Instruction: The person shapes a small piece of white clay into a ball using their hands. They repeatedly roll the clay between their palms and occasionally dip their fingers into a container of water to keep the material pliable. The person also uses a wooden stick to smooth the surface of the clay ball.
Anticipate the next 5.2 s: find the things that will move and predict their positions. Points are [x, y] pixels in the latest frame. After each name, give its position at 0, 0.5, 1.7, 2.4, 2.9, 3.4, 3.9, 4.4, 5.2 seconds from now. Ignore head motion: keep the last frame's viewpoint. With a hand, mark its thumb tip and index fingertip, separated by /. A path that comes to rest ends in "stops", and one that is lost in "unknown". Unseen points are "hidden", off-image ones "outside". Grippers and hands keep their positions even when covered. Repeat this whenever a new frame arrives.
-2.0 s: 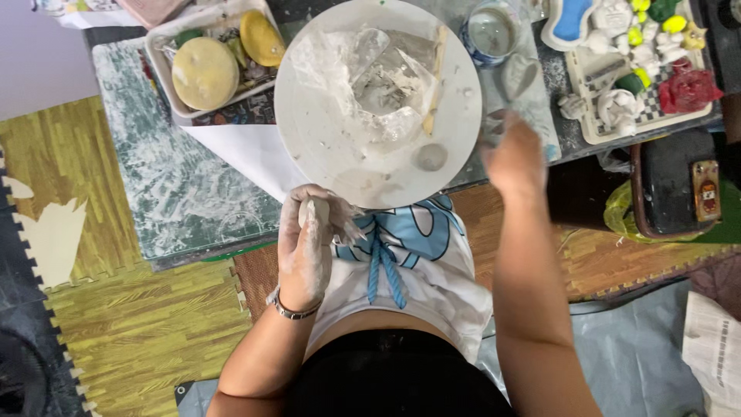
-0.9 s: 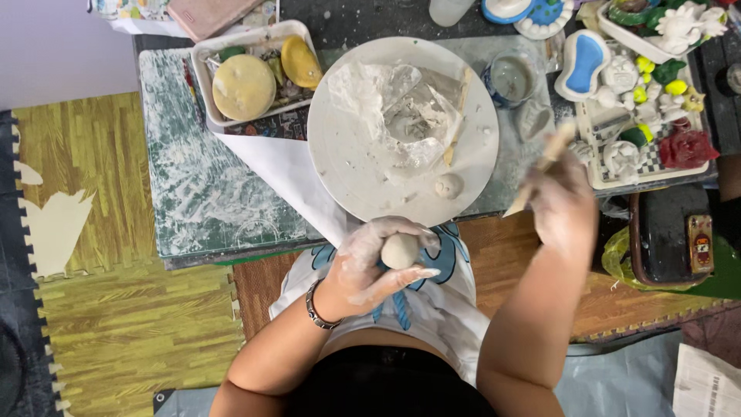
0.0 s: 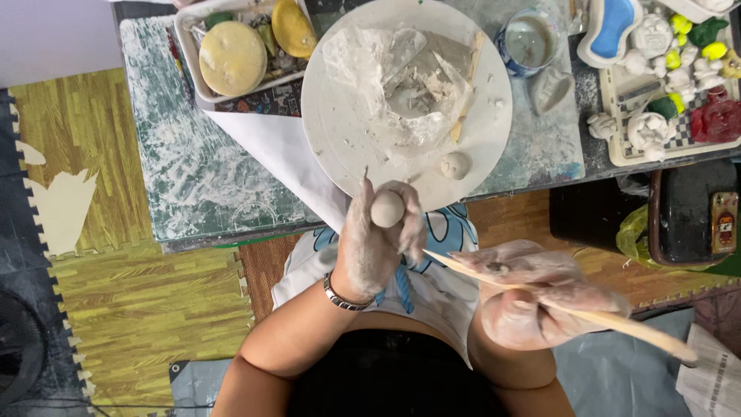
wooden sculpting stick: [559, 303] [531, 289] [443, 328] [561, 125] [520, 126] stops
smooth white clay ball: [387, 208] [369, 197] [396, 229] [328, 202] [328, 198] [328, 201] [393, 218] [409, 228] [389, 241]
left hand: [365, 181]/[413, 205] [336, 177]/[379, 177] [381, 224]/[403, 213] [293, 199]/[331, 188] [294, 192]/[328, 184] [297, 197]/[330, 187] [360, 207]/[406, 181] [388, 233]/[420, 189] [393, 264]/[382, 200]
right hand: [517, 295]/[561, 287] [499, 288]/[529, 281] [417, 327]/[442, 341] [545, 133]/[558, 116] [435, 190]/[446, 183] [407, 193]/[407, 184] [392, 267]/[403, 249] [408, 251]/[412, 234] [425, 293]/[440, 225]

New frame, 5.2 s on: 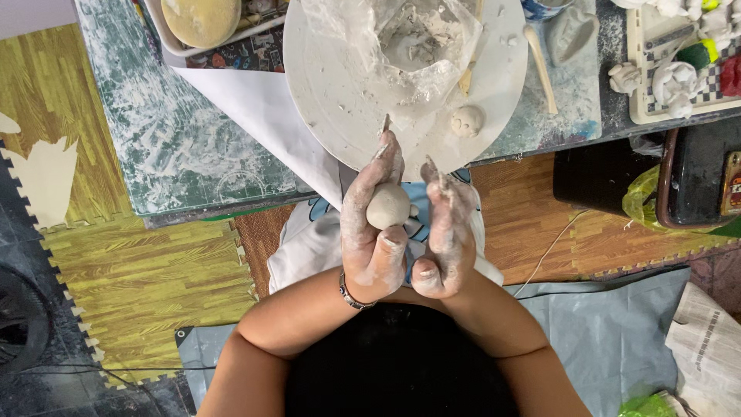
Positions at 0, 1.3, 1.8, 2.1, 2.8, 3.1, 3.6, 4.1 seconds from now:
smooth white clay ball: [388, 207] [410, 209] [412, 217] [413, 218] [416, 237] [413, 231] [382, 183] [356, 143]
left hand: [393, 234]/[379, 160] [385, 212]/[435, 168] [384, 227]/[430, 178] [393, 247]/[428, 168] [431, 282]/[429, 197] [427, 267]/[421, 192] [401, 187]/[381, 148] [354, 152]/[339, 110]
right hand: [428, 264]/[446, 189] [409, 235]/[421, 217] [421, 252]/[433, 218] [416, 250]/[426, 232] [470, 218]/[433, 148] [470, 208]/[435, 135] [548, 166]/[504, 124] [438, 72]/[439, 62]

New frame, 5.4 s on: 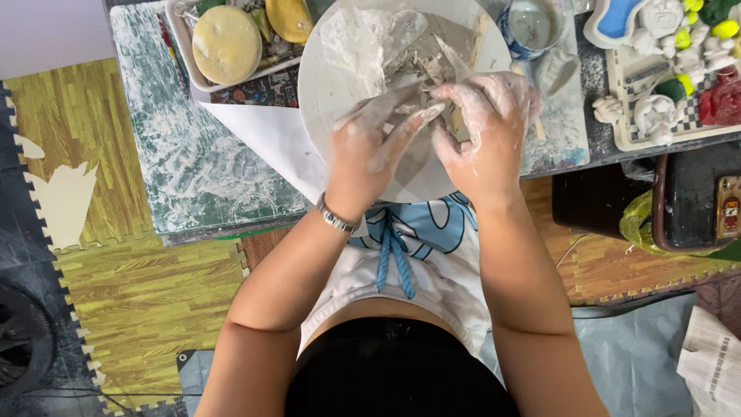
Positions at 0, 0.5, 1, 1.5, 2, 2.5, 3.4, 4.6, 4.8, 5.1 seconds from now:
left hand: [418, 120]/[411, 95] [420, 104]/[419, 95] [430, 104]/[429, 91] [448, 117]/[439, 97] [434, 103]/[434, 88] [414, 92]/[428, 60] [342, 179]/[329, 137] [335, 156]/[331, 117] stops
right hand: [436, 121]/[437, 99] [445, 96]/[453, 85] [443, 91]/[438, 94] [452, 91]/[438, 96] [457, 94]/[443, 87] [462, 101]/[469, 83] outside outside outside outside

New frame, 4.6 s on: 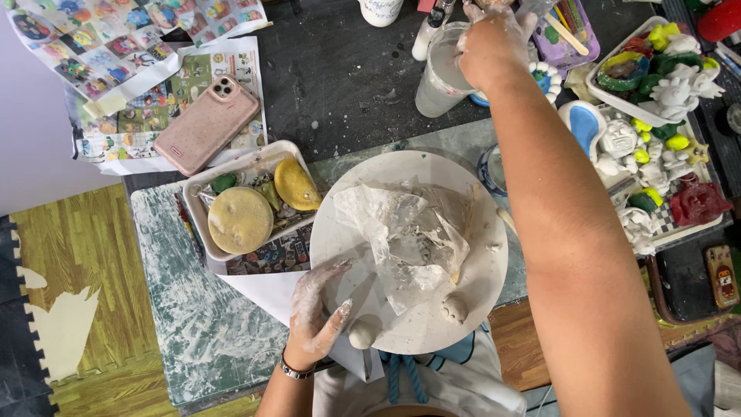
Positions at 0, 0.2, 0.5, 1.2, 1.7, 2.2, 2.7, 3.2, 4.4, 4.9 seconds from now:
left hand: [346, 306]/[338, 269] [346, 307]/[339, 270] [345, 306]/[339, 271] [355, 310]/[349, 269] [359, 311]/[355, 271] [331, 303]/[331, 265] [303, 255]/[327, 187] [445, 328]/[434, 243] [369, 319]/[470, 301] [440, 363]/[450, 344]
right hand: [462, 55]/[462, 27] [462, 52]/[467, 36] [466, 47]/[478, 31] [467, 64]/[462, 52] [477, 10]/[489, 15] [451, 46]/[466, 40] [369, 288]/[354, 265] [485, 358]/[444, 243] [434, 369]/[427, 348] [446, 382]/[448, 362]

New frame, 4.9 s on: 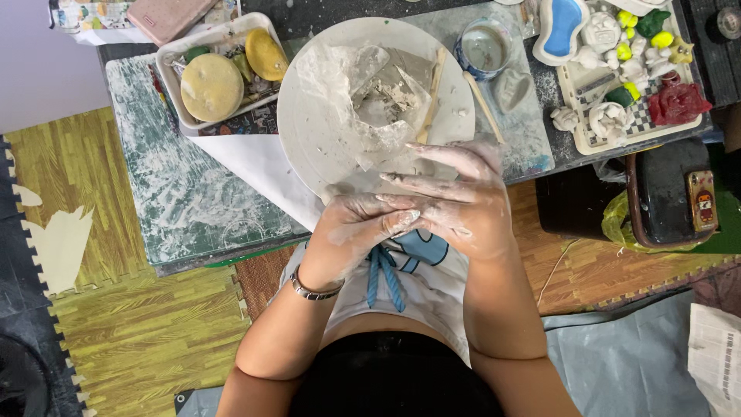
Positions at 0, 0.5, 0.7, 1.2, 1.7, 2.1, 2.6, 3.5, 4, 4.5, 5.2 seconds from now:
small pinch of white clay: hidden hidden hidden hidden [388, 234] [394, 250] [398, 249] hidden hidden hidden hidden
left hand: [401, 217]/[414, 205] [397, 216]/[409, 218] [397, 218]/[407, 226] [388, 216]/[397, 221] [392, 230]/[396, 238] [402, 249]/[401, 252] [395, 252]/[399, 248] [390, 225]/[397, 226] [384, 222]/[390, 220] [388, 220]/[399, 216] [384, 214]/[392, 218]
right hand: [401, 218]/[403, 197] [386, 232]/[384, 201] [389, 240]/[388, 206] [380, 224]/[388, 197] [386, 238]/[388, 221] [398, 258]/[388, 238] [383, 260]/[390, 236] [384, 237]/[392, 216] [385, 234]/[392, 210] [389, 219]/[395, 209] [425, 240]/[425, 189]

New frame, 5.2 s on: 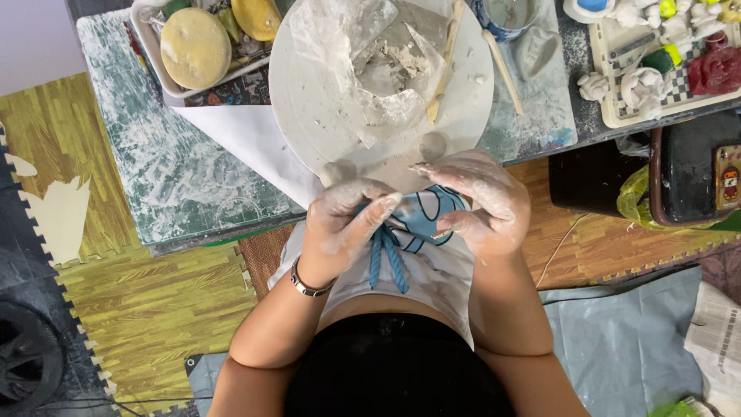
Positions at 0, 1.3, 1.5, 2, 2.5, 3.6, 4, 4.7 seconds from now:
left hand: [388, 201]/[396, 205] [411, 202]/[411, 222] [440, 219]/[431, 237] [431, 215]/[434, 226] [412, 199]/[428, 186] [420, 228]/[419, 218] [425, 213]/[431, 203] [427, 220]/[437, 210]
right hand: [433, 231]/[434, 174] [548, 151]/[508, 123] [563, 117]/[538, 90] [528, 160]/[481, 138] [485, 213]/[440, 174] [415, 236]/[408, 206] [426, 219]/[433, 190] [412, 238]/[428, 200]

